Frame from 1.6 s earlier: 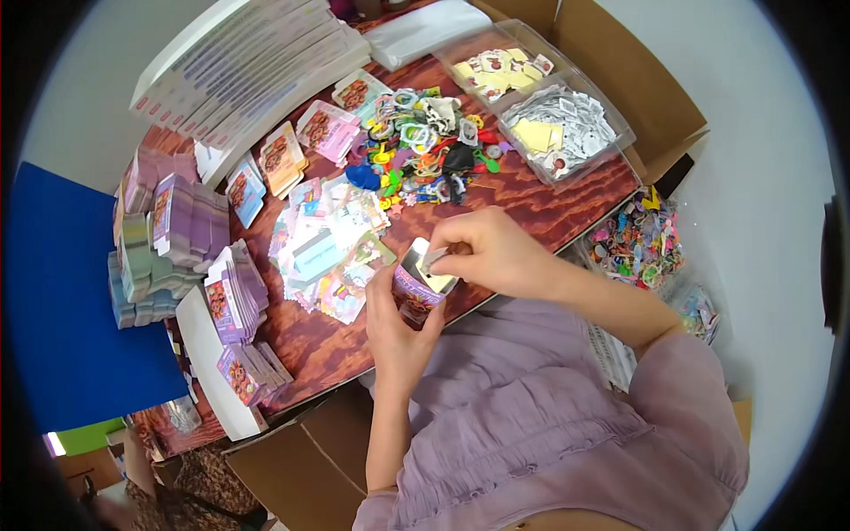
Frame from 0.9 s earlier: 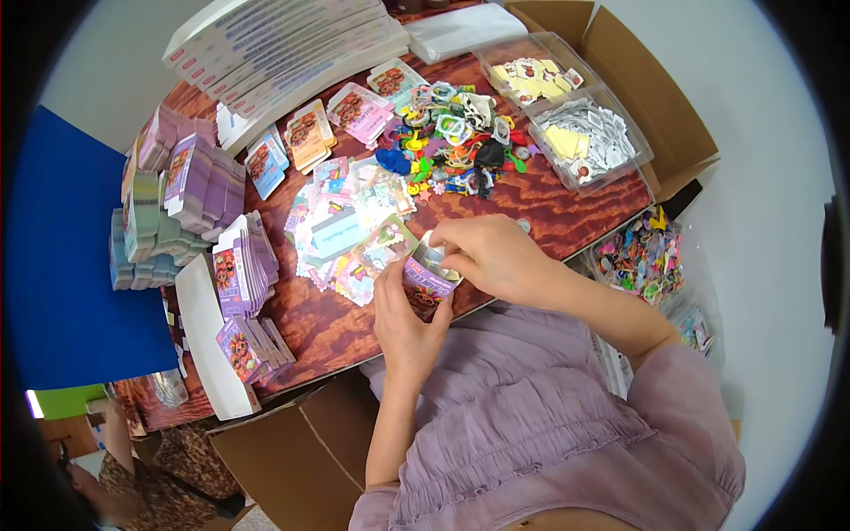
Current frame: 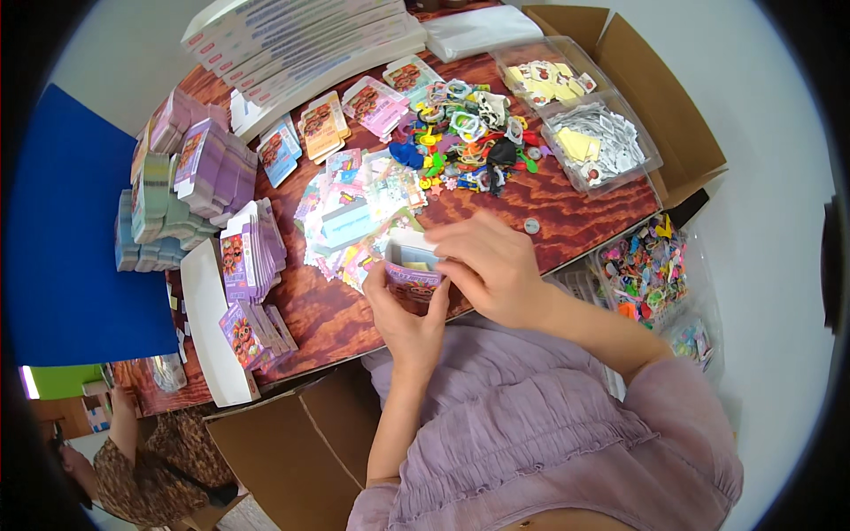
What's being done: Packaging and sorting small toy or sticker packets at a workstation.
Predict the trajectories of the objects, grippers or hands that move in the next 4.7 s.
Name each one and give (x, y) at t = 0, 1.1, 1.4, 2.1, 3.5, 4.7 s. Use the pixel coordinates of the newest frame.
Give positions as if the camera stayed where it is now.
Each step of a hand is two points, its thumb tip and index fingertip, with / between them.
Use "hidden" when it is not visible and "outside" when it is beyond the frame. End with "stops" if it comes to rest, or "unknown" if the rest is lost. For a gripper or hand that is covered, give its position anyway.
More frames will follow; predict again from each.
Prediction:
purple cartoon toy box: (413, 272) (452, 308) (453, 305) (453, 314) (439, 324) (234, 329)
left hand: (442, 287)/(389, 260) (437, 307)/(421, 274) (436, 307)/(408, 271) (439, 312)/(418, 274) (422, 319)/(407, 282) (263, 323)/(212, 316)
right hand: (440, 265)/(436, 251) (468, 281)/(463, 274) (461, 285)/(452, 276) (465, 287)/(457, 283) (440, 302)/(429, 296) (246, 225)/(237, 211)

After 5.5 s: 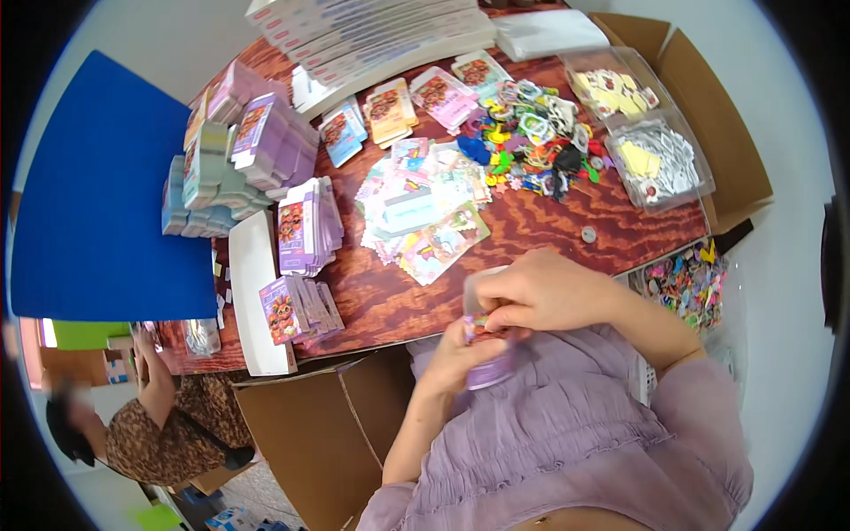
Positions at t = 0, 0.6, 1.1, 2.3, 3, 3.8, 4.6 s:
purple cartoon toy box: (487, 342) (515, 295) (498, 309) (511, 322) (473, 281) (447, 272) (456, 276)
green-edged sticker card: (446, 243) (446, 243) (446, 243) (446, 243) (446, 243) (497, 253) (460, 270)
left hand: (492, 342)/(498, 314) (472, 303)/(465, 281) (475, 316)/(461, 281) (489, 324)/(475, 277) (469, 306)/(435, 254) (446, 300)/(416, 255) (461, 305)/(430, 259)
right hand: (492, 316)/(493, 305) (518, 268)/(513, 261) (512, 280)/(509, 273) (524, 289)/(520, 283) (502, 255)/(496, 253) (504, 224)/(505, 227) (534, 170)/(538, 168)

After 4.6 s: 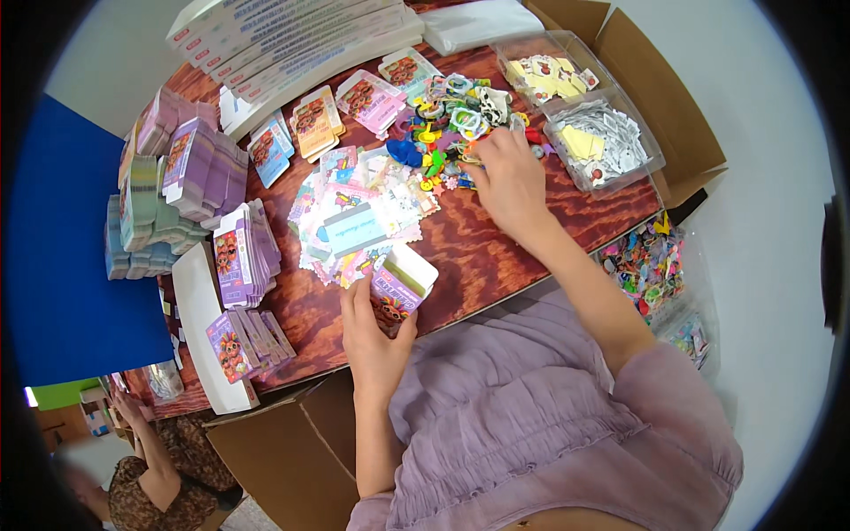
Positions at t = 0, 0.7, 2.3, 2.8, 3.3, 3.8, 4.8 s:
purple cartoon toy box: (398, 288) (392, 287) (390, 279) (362, 312) (345, 320) (402, 293) (429, 287)
tan and orange plastic toy: hidden (480, 162) (440, 246) (422, 287) (398, 287) (448, 266) (443, 261)
left hand: (409, 316)/(370, 273) (405, 317)/(364, 276) (372, 318)/(403, 249) (334, 346)/(392, 282) (316, 359)/(369, 289) (373, 328)/(416, 255) (439, 309)/(401, 267)
right hand: (470, 166)/(474, 163) (483, 137)/(485, 137) (482, 204)/(476, 201) (437, 267)/(417, 264) (469, 230)/(458, 230) (465, 246)/(435, 237) (451, 272)/(433, 250)

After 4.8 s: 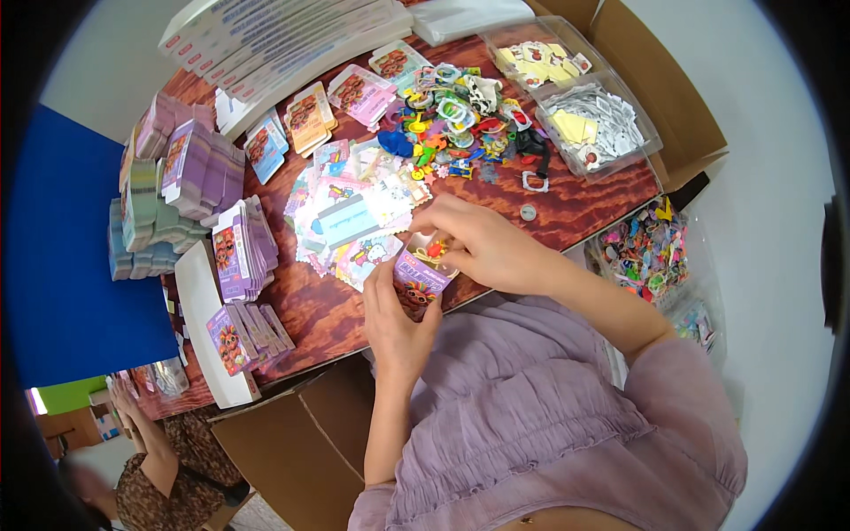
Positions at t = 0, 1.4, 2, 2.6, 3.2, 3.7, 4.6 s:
purple cartoon toy box: (421, 277) (444, 267) (438, 265) (439, 263) (434, 267) (442, 264) (427, 269)
small silver packet: hidden (594, 104) (625, 119) hidden hidden (607, 130) hidden
left hand: (432, 299)/(392, 258) (452, 299)/(421, 251) (449, 299)/(416, 251) (449, 296)/(417, 248) (439, 302)/(412, 251) (449, 297)/(416, 248) (443, 292)/(396, 256)
right hand: (440, 261)/(421, 239) (598, 110)/(601, 104) (616, 109)/(615, 108) (579, 138)/(566, 115) (582, 142)/(567, 127) (605, 132)/(608, 130) (449, 269)/(445, 255)

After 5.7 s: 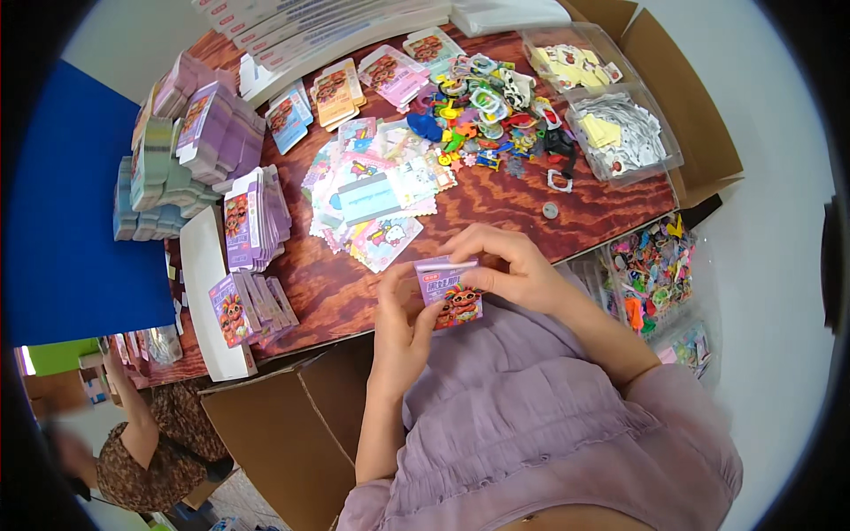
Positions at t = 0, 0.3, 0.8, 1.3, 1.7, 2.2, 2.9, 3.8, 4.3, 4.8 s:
purple cartoon toy box: (230, 311) (230, 311) (230, 311) (230, 311) (230, 311) (242, 316) (236, 328) (162, 267) (183, 237) (189, 246)
purple cartoon toy box: (450, 292) (465, 294) (460, 302) (421, 295) (269, 309) (323, 319) (315, 300) (213, 227) (225, 213) (219, 218)
bunch of purple toy boxes: (268, 304) (268, 304) (268, 304) (268, 304) (268, 304) (267, 304) (268, 312) (155, 272) (174, 246) (175, 249)
left hand: (441, 304)/(415, 261) (447, 306)/(423, 257) (444, 307)/(432, 264) (402, 311)/(370, 269) (186, 331)/(186, 317) (248, 311)/(252, 295) (246, 326)/(257, 306) (170, 259)/(157, 270) (211, 233)/(159, 264) (220, 248)/(182, 264)
right hand: (468, 271)/(454, 258) (465, 267)/(466, 263) (477, 277)/(461, 266) (417, 278)/(396, 244) (246, 297)/(235, 284) (301, 316)/(278, 301) (300, 281)/(292, 277) (210, 217)/(196, 222) (216, 201)/(206, 199) (213, 201)/(207, 190)

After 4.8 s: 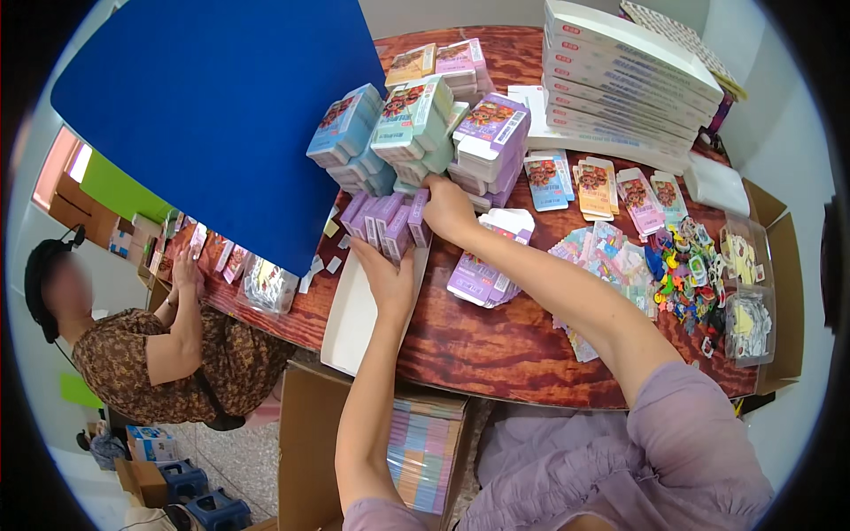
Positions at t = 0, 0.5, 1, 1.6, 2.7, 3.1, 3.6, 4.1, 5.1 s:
purple cartoon toy box: (400, 230) (404, 209) stops
left hand: (412, 248)/(354, 234) (406, 270)/(364, 248) (378, 297)/(373, 265) (366, 275)/(354, 251) (384, 269)/(365, 211) (352, 277)/(316, 201) (342, 102)/(306, 90) (357, 141)/(308, 118) (362, 141)/(312, 123)
right hand: (431, 201)/(426, 185) (431, 253)/(409, 237) (380, 258)/(369, 253) (355, 253)/(355, 252) (579, 250)/(570, 247) (558, 247)/(549, 242) (553, 173)/(557, 165) (538, 178)/(554, 156) (547, 161)/(563, 159)

